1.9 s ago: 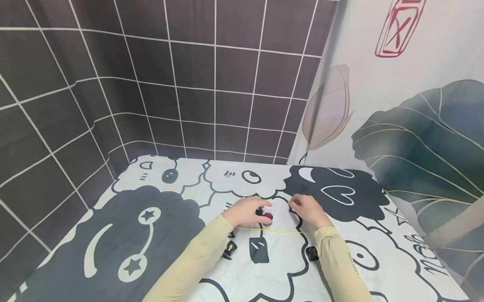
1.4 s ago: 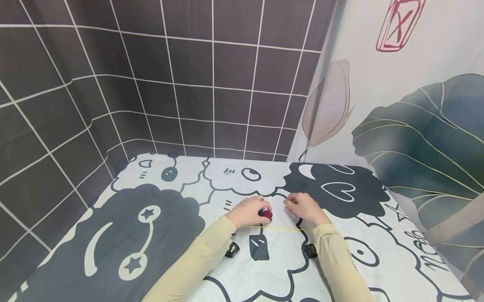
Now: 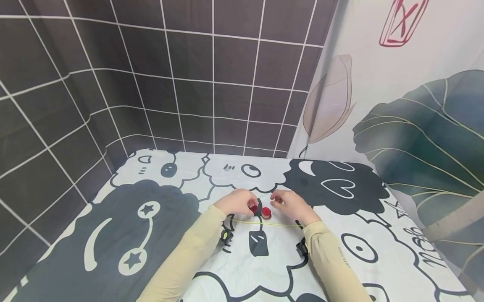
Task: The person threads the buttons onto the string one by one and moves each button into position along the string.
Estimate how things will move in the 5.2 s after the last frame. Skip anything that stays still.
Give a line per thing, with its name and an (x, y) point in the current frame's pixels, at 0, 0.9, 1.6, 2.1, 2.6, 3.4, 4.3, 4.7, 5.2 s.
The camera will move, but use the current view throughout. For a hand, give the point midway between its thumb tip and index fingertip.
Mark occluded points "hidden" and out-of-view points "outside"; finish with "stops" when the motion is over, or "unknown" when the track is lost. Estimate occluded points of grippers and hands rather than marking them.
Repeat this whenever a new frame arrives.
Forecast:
yellow string: (278, 225) (278, 225) (290, 225) (307, 225) (254, 212) (256, 201) (266, 188) stops
dark red button: (254, 208) (241, 206) (239, 208) (239, 209) (241, 207) (245, 199) (252, 192) stops
left hand: (258, 212) (243, 212) (240, 214) (240, 214) (243, 213) (247, 204) (256, 194) stops
right hand: (275, 203) (248, 221) (249, 230) (253, 219) (258, 213) (260, 207) (262, 194) stops

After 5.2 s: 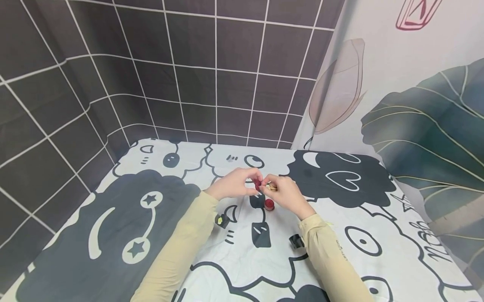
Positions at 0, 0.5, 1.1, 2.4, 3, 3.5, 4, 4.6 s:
yellow string: (270, 187) hidden hidden (270, 193) (275, 199) (276, 203) (278, 207) (278, 208)
dark red button: (258, 184) (259, 182) (262, 184) (286, 199) (297, 207) (305, 213) stops
left hand: (263, 188) (263, 184) (263, 187) (242, 186) (236, 188) (231, 186) (246, 186) (261, 187)
right hand: (265, 188) (265, 184) (267, 186) (295, 201) (309, 211) (317, 217) (307, 204) (263, 187)

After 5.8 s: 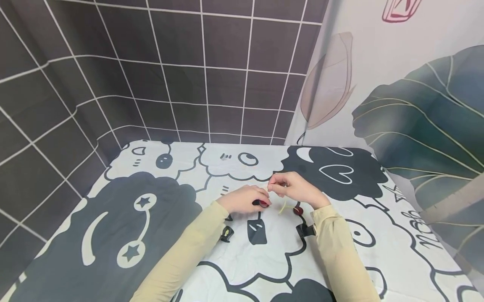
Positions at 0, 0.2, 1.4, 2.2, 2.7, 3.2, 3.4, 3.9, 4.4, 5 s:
yellow string: (283, 207) (283, 207) (283, 204) (282, 206) (281, 205) (281, 204) (273, 183) (277, 189) (277, 200) (282, 203)
bright red button: (264, 203) (262, 201) (261, 178) (264, 174) (265, 174) (273, 179) (282, 190) (296, 206) stops
left hand: (270, 208) (270, 207) (267, 181) (266, 175) (266, 178) (262, 175) (258, 170) (257, 167) (264, 176) (272, 189)
right hand: (274, 191) (275, 191) (271, 184) (272, 181) (269, 180) (280, 181) (288, 191) (304, 206) (282, 182) (275, 183)

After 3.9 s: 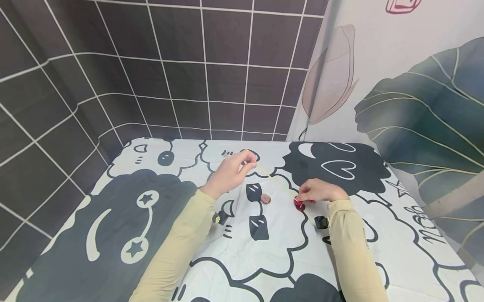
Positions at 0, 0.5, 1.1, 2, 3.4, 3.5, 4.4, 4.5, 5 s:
yellow string: (279, 185) (279, 197) (284, 199) (285, 200) (280, 189) (281, 200) (276, 182) (277, 184) (275, 190)
tan button: (265, 198) (265, 198) (265, 198) (264, 187) (269, 175) (269, 175) (287, 190) (289, 194) (282, 201)
left hand: (259, 164) (265, 172) (273, 186) (271, 191) (272, 179) (272, 179) (263, 171) (262, 172) (266, 176)
right hand: (306, 202) (283, 178) (276, 180) (281, 183) (275, 179) (274, 179) (292, 192) (295, 195) (296, 187)

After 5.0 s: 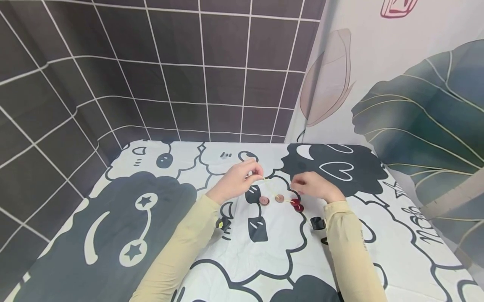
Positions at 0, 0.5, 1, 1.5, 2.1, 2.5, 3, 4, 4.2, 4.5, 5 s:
yellow string: (274, 191) (279, 195) (281, 199) (286, 201) (284, 201) (282, 199) (282, 199) (281, 197) (277, 202) (276, 195) (274, 201)
pinkish-brown button: (264, 200) (264, 200) (264, 200) (263, 200) (262, 180) (266, 175) (268, 177) (272, 181) (274, 185) (276, 195) (273, 204)
left hand: (265, 177) (268, 179) (272, 203) (267, 206) (271, 182) (272, 177) (274, 179) (273, 181) (271, 181) (264, 176) (266, 178)
right hand: (294, 189) (272, 184) (278, 186) (279, 188) (280, 189) (279, 183) (277, 184) (278, 184) (282, 187) (286, 196) (275, 182)

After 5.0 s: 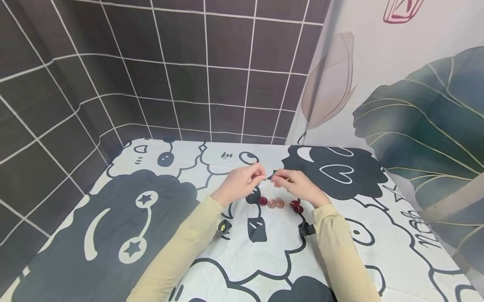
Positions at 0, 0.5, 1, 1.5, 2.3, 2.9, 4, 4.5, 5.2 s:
yellow string: (275, 201) (274, 201) (277, 202) (278, 202) (277, 201) (278, 202) (273, 201) (266, 195) (271, 199)
maroon button: (262, 201) (262, 201) (262, 202) (260, 199) (261, 179) (264, 181) (271, 189) (269, 202) (269, 205)
left hand: (267, 178) (270, 180) (269, 207) (265, 203) (265, 182) (268, 184) (264, 181) (264, 179) (268, 190)
right hand: (276, 183) (273, 184) (276, 188) (278, 190) (273, 186) (271, 186) (277, 191) (279, 201) (273, 185)

